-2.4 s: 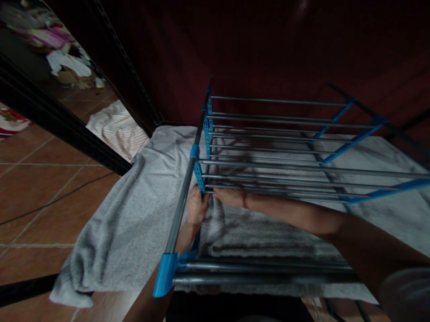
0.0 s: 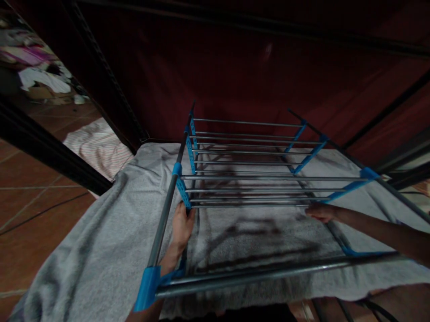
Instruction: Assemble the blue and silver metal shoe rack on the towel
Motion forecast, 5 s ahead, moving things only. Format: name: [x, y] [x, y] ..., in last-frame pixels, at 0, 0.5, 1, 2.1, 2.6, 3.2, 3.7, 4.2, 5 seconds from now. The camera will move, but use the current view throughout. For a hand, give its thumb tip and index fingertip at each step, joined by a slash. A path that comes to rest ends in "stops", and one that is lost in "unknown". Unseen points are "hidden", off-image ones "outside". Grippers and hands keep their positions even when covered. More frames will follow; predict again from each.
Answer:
left hand: [193, 208]/[193, 207] [193, 208]/[192, 208] [192, 211]/[193, 205] [193, 209]/[193, 207] [193, 208]/[193, 206] [193, 209]/[194, 206] [195, 207]/[192, 208] [194, 207]/[192, 207] [183, 229]/[183, 223]
right hand: [299, 211]/[307, 212] [218, 216]/[208, 209] [207, 214]/[206, 214] [207, 211]/[204, 213] [208, 209]/[204, 212] [206, 210]/[204, 212] [217, 213]/[207, 208] [223, 216]/[210, 207] [258, 300]/[242, 282]

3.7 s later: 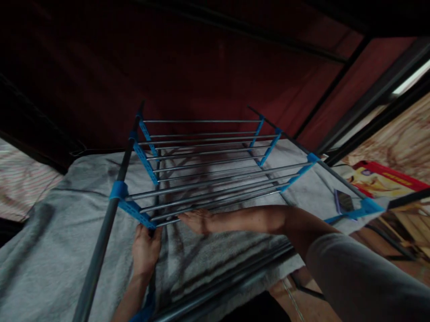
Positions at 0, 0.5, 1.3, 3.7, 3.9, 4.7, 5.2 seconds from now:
silver metal rod: hidden hidden [248, 273] hidden [251, 263] stops
left hand: [160, 226]/[157, 227] [159, 226]/[158, 226] [146, 259]/[146, 250] [246, 321]/[253, 295] unknown
right hand: [189, 225]/[177, 222] [195, 227]/[179, 221] [239, 307]/[221, 295] [287, 252]/[280, 255] [285, 253]/[279, 254] stops

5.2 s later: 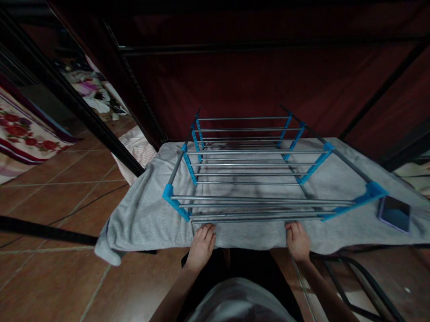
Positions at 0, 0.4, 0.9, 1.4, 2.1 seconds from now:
left hand: [214, 236]/[217, 227] [204, 232]/[207, 228] [187, 223]/[181, 216] [189, 215]/[187, 210] [190, 213]/[190, 211]
right hand: [290, 229]/[286, 229] [277, 237]/[269, 234] [234, 221]/[229, 215] [230, 218]/[233, 219] [233, 219]/[231, 219]

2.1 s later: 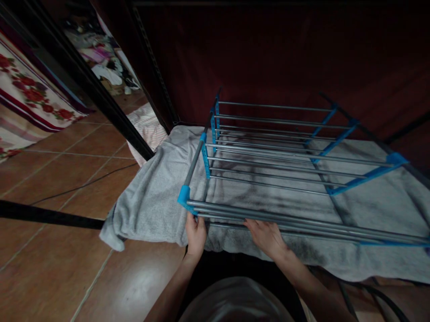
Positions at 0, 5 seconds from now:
silver metal rod: [277, 232] [267, 230]
right hand: [248, 225]/[245, 224] [330, 247]/[335, 239]

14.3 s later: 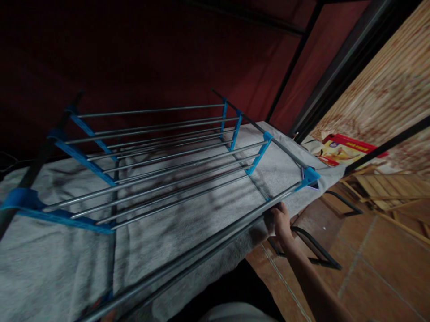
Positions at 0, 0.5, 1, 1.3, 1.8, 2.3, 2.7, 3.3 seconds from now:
right hand: [273, 211]/[271, 203] [271, 223]/[273, 212] [269, 224]/[266, 212] [253, 201]/[252, 188] [247, 178]/[249, 177] stops

